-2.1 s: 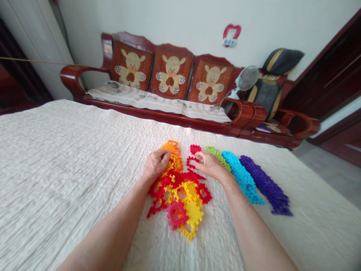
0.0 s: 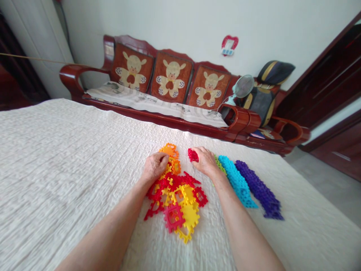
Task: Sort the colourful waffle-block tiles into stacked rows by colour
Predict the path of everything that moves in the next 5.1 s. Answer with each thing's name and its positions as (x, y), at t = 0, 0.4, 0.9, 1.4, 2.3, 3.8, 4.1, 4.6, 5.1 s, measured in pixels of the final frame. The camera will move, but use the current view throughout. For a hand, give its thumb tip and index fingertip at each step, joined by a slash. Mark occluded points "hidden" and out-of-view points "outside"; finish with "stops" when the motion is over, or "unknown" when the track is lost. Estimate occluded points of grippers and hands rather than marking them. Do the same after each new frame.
red open-frame waffle tile: hidden hidden (179, 178) (175, 175) (186, 159) (194, 158) stops
left hand: (166, 157)/(169, 160) (166, 157)/(169, 160) (167, 157)/(169, 160) (166, 156)/(168, 158) (166, 157)/(169, 158) (167, 156)/(169, 158) (167, 156)/(169, 158) (164, 152)/(167, 156) (157, 147)/(160, 148)
right hand: (195, 161)/(192, 150) (195, 160)/(194, 149) (194, 160)/(193, 148) (179, 174)/(172, 172) (193, 161)/(190, 159) (198, 164)/(193, 153) (197, 164)/(193, 152) (190, 163)/(184, 158) (165, 196)/(154, 193)

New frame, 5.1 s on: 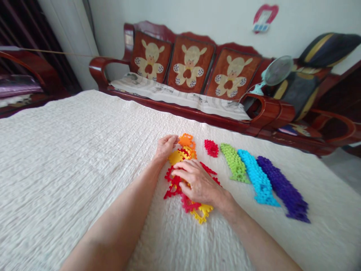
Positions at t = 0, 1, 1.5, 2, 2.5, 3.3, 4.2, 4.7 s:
red window waffle tile: (172, 175) (214, 157) (214, 158) (211, 151) (212, 151) (212, 153) stops
left hand: (176, 136)/(178, 138) (181, 138)/(181, 141) (181, 139)/(182, 142) stops
right hand: (182, 181)/(172, 177) (218, 160)/(217, 153) (214, 163)/(213, 152) (214, 158)/(212, 145) (213, 158)/(208, 141) (200, 145)/(208, 143) (205, 147)/(209, 145) (207, 147)/(210, 143)

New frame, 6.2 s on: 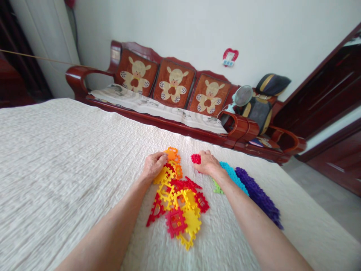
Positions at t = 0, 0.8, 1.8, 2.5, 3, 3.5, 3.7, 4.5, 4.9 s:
red window waffle tile: (197, 160) (202, 167) (201, 168) (201, 169) (197, 161) (198, 159) (197, 159) (199, 162) (199, 162)
right hand: (195, 164)/(200, 156) (203, 158)/(199, 157) (201, 155)/(197, 155) (201, 156)/(200, 154) (195, 166)/(200, 159) (196, 159)/(205, 153) (195, 158)/(204, 152) (203, 156)/(205, 153) (193, 184)/(191, 180)

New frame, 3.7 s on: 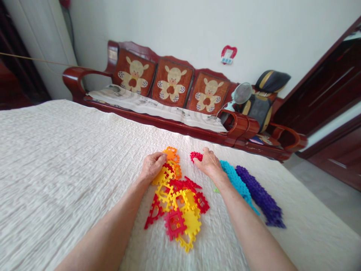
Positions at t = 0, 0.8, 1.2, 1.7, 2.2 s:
right hand: (195, 158)/(203, 152) (203, 156)/(205, 152) (192, 184)/(191, 180) (191, 188)/(191, 185) (192, 187)/(192, 176)

